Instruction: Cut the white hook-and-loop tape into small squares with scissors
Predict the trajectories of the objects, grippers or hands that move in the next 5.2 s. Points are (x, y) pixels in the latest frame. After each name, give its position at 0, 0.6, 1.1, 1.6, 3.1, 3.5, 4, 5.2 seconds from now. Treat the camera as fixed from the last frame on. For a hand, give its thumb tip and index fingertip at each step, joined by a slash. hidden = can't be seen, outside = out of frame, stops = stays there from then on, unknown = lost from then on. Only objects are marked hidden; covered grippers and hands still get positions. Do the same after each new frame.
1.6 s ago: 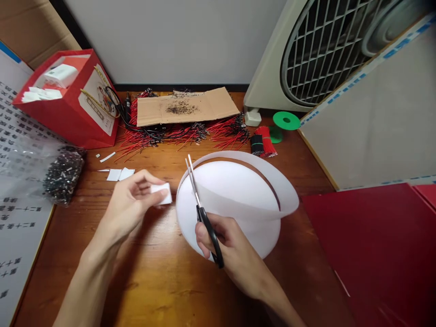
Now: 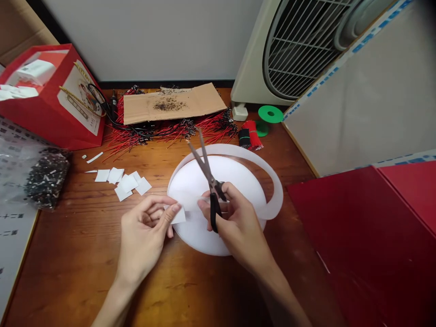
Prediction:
black-handled scissors: (213, 186) (219, 183) (219, 183) (215, 186) hidden (206, 260) (197, 245) (200, 245)
white tape square: (178, 215) (184, 209) (183, 204) (187, 205) (174, 200) (182, 205) (178, 204) (183, 210)
left hand: (181, 204)/(176, 207) (189, 202)/(177, 189) (187, 197)/(179, 188) (188, 201)/(186, 189) (179, 195)/(174, 195) (189, 200)/(182, 200) (185, 197)/(180, 197) (190, 204)/(184, 202)

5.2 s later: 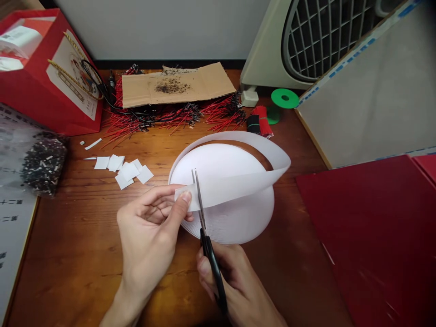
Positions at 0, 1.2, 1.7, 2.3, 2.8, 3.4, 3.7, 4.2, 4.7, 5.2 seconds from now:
black-handled scissors: (204, 235) (205, 226) (201, 223) (203, 214) (187, 240) (194, 232) (204, 223) (218, 224) (300, 211) (246, 179)
white tape square: (187, 199) (191, 203) (188, 204) (168, 207) (127, 180) (176, 261) (195, 229) (186, 215) (183, 205) (188, 211)
white tape square: hidden hidden hidden (170, 208) (129, 168) stops
left hand: (195, 192)/(188, 191) (196, 200)/(193, 199) (194, 201)/(190, 197) (172, 202)/(169, 199) (126, 177)/(123, 173) (178, 236)/(169, 245) (191, 216)/(182, 225) (190, 214)/(183, 216) (178, 203)/(174, 208) (184, 205)/(183, 208)
right hand: (194, 255)/(201, 282) (196, 245)/(205, 271) (187, 241)/(206, 270) (189, 227)/(200, 255) (172, 266)/(203, 283) (202, 250)/(206, 297) (225, 218)/(213, 286) (256, 216)/(249, 302) (222, 212)/(245, 217) (218, 207)/(230, 206)

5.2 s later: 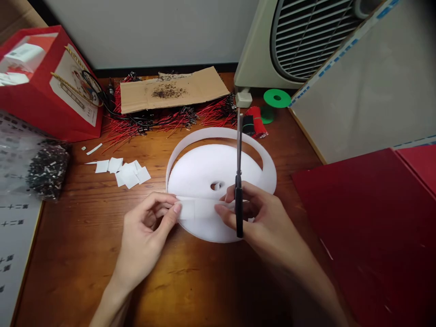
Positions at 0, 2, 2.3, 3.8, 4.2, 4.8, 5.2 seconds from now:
black-handled scissors: (239, 177) (241, 183) (238, 180) hidden (210, 252) (207, 239) (206, 238)
white tape square: (185, 210) hidden (183, 205) (175, 193) (187, 199) stops
right hand: (214, 205)/(225, 203) (210, 206)/(218, 199) (208, 204)/(215, 199) unknown

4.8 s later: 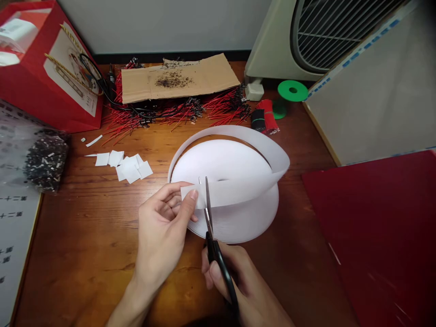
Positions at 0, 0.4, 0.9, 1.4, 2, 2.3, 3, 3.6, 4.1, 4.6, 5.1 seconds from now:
black-handled scissors: (212, 240) (210, 238) (208, 239) (207, 237) (208, 234) (209, 234) (209, 234) (204, 232) (207, 233) stops
white tape square: (193, 197) (194, 197) (190, 199) (191, 200) (193, 197) (193, 198) (195, 202) (188, 201) (191, 206) stops
left hand: (205, 191)/(198, 191) (205, 190)/(199, 191) (202, 191)/(197, 193) (199, 191)/(197, 193) (205, 189)/(200, 203) (204, 190)/(201, 202) (200, 194)/(202, 203) (199, 194)/(195, 205) (203, 200)/(202, 210) (203, 202)/(201, 212) (202, 202)/(198, 214)
right hand: (208, 257)/(206, 275) (204, 259)/(211, 283) (197, 261)/(200, 277) (199, 257)/(208, 280) (200, 257)/(202, 277) (206, 261)/(204, 272) (204, 262)/(205, 275) (193, 262)/(203, 277) (200, 262)/(203, 275) (206, 266)/(201, 277) (207, 262)/(196, 271)

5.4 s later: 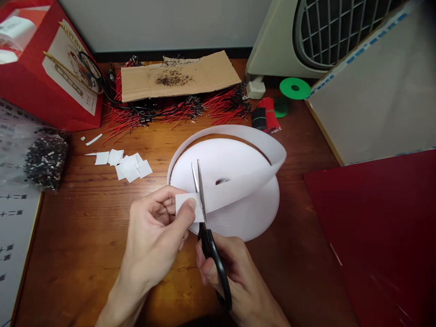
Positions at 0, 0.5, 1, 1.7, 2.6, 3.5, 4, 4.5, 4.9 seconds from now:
black-handled scissors: (204, 228) (207, 232) (204, 230) (203, 220) (288, 192) (270, 188) (231, 263) (217, 253) (212, 236)
white tape square: (189, 208) (187, 212) (187, 212) (129, 179) (206, 216) (207, 192) (187, 190) (187, 195) (192, 198)
white tape square: hidden (189, 213) (188, 213) (136, 177) stops
left hand: (201, 200)/(196, 210) (199, 201)/(192, 216) (203, 205)/(193, 216) (130, 177)/(124, 170) (219, 213)/(208, 217) (219, 198)/(197, 180) (199, 186)/(187, 180) (197, 189)/(189, 184) (201, 192)/(195, 188)
right hand: (199, 255)/(205, 277) (207, 279)/(198, 270) (206, 275)/(197, 282) (195, 243)/(206, 271) (361, 244)/(266, 252) (293, 215)/(244, 231) (250, 311)/(232, 296) (212, 287)/(210, 286) (208, 270)/(207, 274)

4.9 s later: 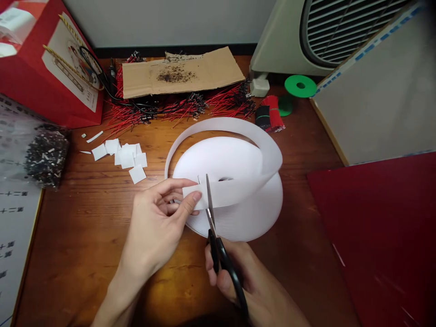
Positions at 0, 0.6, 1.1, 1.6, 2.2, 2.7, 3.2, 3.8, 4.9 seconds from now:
black-handled scissors: (215, 235) (213, 238) (215, 240) (217, 236) (216, 235) (217, 234) (214, 231) (212, 234) (309, 202)
white tape square: (195, 197) (194, 198) (195, 201) (198, 206) (197, 209) (198, 211) (197, 212) (136, 173) (201, 215)
white tape square: hidden hidden hidden hidden hidden hidden (199, 214) (140, 173) (137, 167)
left hand: (204, 191)/(197, 186) (205, 192)/(198, 187) (206, 196)/(197, 184) (208, 199)/(196, 187) (206, 199)/(182, 189) (207, 204)/(179, 197) (207, 204)/(186, 195) (137, 170)/(131, 172) (200, 200)/(194, 206)
right hand: (211, 270)/(209, 273) (207, 267)/(216, 282) (215, 278)/(217, 288) (217, 277)/(223, 284) (221, 276)/(222, 282) (216, 277)/(222, 283) (210, 266)/(216, 283) (214, 271)/(209, 280) (324, 280)/(249, 242)

